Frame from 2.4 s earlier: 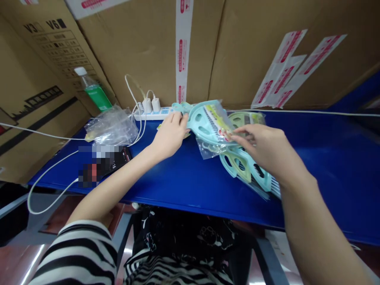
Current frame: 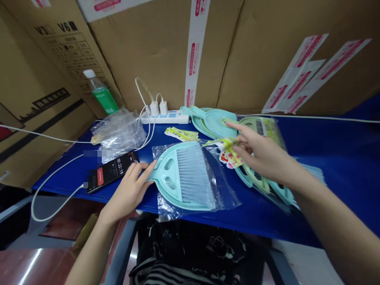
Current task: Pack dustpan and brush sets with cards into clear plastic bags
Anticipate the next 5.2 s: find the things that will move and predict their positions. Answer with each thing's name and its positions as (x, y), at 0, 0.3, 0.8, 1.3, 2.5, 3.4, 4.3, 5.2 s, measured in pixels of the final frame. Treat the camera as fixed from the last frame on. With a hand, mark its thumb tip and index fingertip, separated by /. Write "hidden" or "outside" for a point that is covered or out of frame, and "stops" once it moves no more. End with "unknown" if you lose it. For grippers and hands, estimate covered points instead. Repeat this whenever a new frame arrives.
light blue dustpan: (181, 179) (174, 184) (170, 183) (193, 173) (201, 170) (232, 197) (236, 179) (227, 134)
light blue hand brush: (179, 175) (171, 182) (165, 180) (188, 167) (199, 166) (244, 189) (255, 178) (249, 155)
colorful label card: (227, 152) (190, 132) (181, 135) (181, 132) stops
clear plastic bag: (199, 184) (193, 188) (189, 186) (204, 178) (118, 129) stops
left hand: (149, 178)/(160, 159) (142, 184)/(153, 168) (138, 184)/(147, 166) (160, 177)/(173, 163) (169, 172)/(168, 156) (204, 188)/(203, 172) (225, 179)/(221, 164) (209, 155)/(210, 144)
right hand: (229, 145)/(217, 125) (189, 125)/(177, 112) (186, 134)/(178, 135) (207, 166)/(201, 154) (225, 159)/(211, 141) (218, 181)/(220, 180) (235, 181)/(231, 173) (231, 172)/(248, 183)

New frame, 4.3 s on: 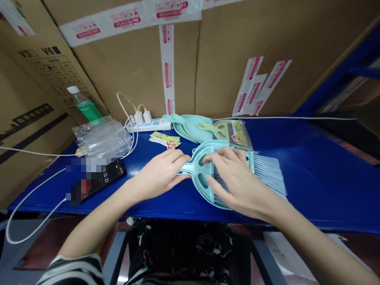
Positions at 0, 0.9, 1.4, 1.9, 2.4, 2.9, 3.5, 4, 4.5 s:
light blue dustpan: (209, 176) (198, 137) (187, 123) (186, 121) (190, 121) (200, 126) (207, 127) stops
light blue hand brush: (211, 170) (206, 152) (252, 156) (255, 166) stops
light green dustpan: (229, 132) (229, 132) (229, 132) (228, 129) (234, 126) (226, 115) (184, 147) (179, 158) (180, 164)
green brush with gray bristles: (229, 131) (229, 131) (229, 131) (228, 128) (234, 125) (226, 114) (182, 146) (177, 157) (177, 163)
colorful label card: (239, 132) (239, 132) (239, 132) (239, 124) (247, 124) (237, 114) (193, 141) (187, 154) (189, 163)
clear plastic bag: (236, 134) (236, 134) (236, 134) (236, 126) (241, 124) (232, 115) (189, 157) (182, 167) (183, 172)
left hand: (194, 175)/(192, 163) (181, 156)/(182, 147) (169, 119)/(170, 117) (169, 117)/(171, 114) (174, 117)/(176, 114) (182, 119)/(187, 115) (168, 159)/(171, 143) (155, 168)/(161, 155) (155, 170)/(158, 145)
right hand: (202, 176)/(200, 169) (197, 168)/(213, 176) (238, 163)/(244, 170) (226, 139)/(231, 142) (225, 135)/(232, 141) (224, 133)/(228, 141) (195, 159)/(198, 160) (190, 153)/(199, 158) (194, 161)/(189, 139)

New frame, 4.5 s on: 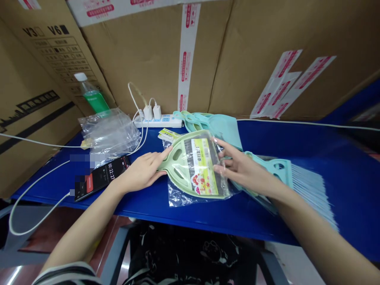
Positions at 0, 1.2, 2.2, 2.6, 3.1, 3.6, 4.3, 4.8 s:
light blue hand brush: (288, 176) (288, 176) (277, 186) (268, 170) (260, 163) (253, 161) (278, 163) (272, 164)
light green dustpan: (193, 166) (133, 185) (149, 185) (150, 186) (151, 185) (152, 186) (167, 192) (179, 191)
green brush with gray bristles: (190, 165) (130, 183) (146, 183) (147, 184) (148, 183) (148, 184) (163, 190) (175, 188)
colorful label card: (202, 166) (177, 139) stops
clear plastic bag: (197, 176) (146, 187) (161, 189) (162, 190) (163, 190) (164, 191) (179, 196) (187, 196)
stack of blue and green brushes: (264, 196) (264, 196) (264, 196) (251, 181) (256, 176) (261, 182) (290, 186) (284, 190)
left hand: (168, 172)/(174, 144) (105, 201)/(112, 174) (123, 200)/(129, 175) (123, 201)/(129, 175) (124, 199)/(130, 174) (124, 200)/(131, 175) (138, 200)/(146, 177) (149, 197)/(156, 174)
right hand: (213, 166)/(206, 139) (220, 152)/(219, 150) (242, 162)/(241, 167) (237, 154)/(239, 159) (221, 154)/(219, 158) (213, 164)/(212, 164) (231, 159)/(234, 161) (203, 181)/(194, 176)

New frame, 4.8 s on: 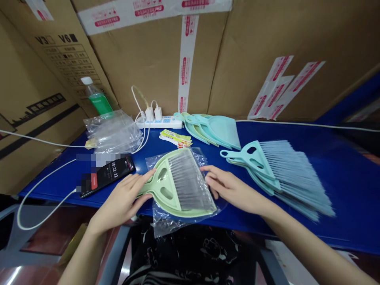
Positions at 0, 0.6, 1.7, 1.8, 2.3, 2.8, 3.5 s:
light green dustpan: (180, 185) (189, 177) (190, 177) (193, 177) (195, 164) (209, 131) (226, 125)
green brush with gray bristles: (176, 183) (185, 172) (187, 173) (189, 173) (195, 164) (271, 146) (275, 149)
clear plastic bag: (187, 192) (194, 180) (114, 134) stops
left hand: (151, 192)/(157, 170) (156, 191)/(171, 188) (147, 173)/(151, 159) (164, 178)/(165, 166) (175, 179)/(173, 170) (187, 138)/(185, 127) (206, 117)/(209, 114)
right hand: (202, 177)/(194, 173) (206, 170)/(197, 160) (204, 170)/(198, 158) (207, 168)/(200, 156) (182, 191)/(192, 189) (252, 164)/(258, 176) (259, 158)/(261, 158)

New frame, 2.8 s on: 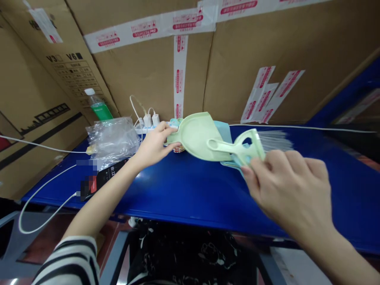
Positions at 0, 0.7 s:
light green dustpan: (200, 136) (219, 130)
green brush with gray bristles: (252, 148) (261, 152)
left hand: (180, 143)/(179, 132) (200, 123)/(203, 120)
right hand: (236, 165)/(245, 177) (247, 160)/(250, 161)

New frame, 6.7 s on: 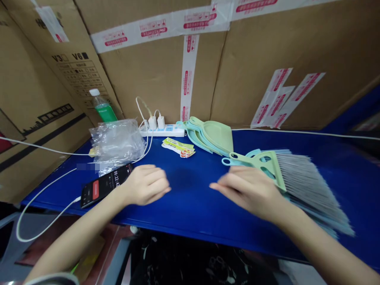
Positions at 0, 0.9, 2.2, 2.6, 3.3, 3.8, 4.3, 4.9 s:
left hand: (172, 188)/(169, 184) (180, 179)/(173, 186) (183, 178)/(174, 182) (183, 184)/(170, 187) (177, 181)/(167, 188) (181, 178)/(168, 183) (180, 179)/(169, 184) (175, 175)/(171, 182)
right hand: (216, 184)/(225, 195) (210, 169)/(221, 176) (204, 173)/(211, 183) (202, 173)/(206, 180) (214, 169)/(203, 173) (203, 171)/(216, 183) (214, 173)/(219, 185) (203, 169)/(215, 181)

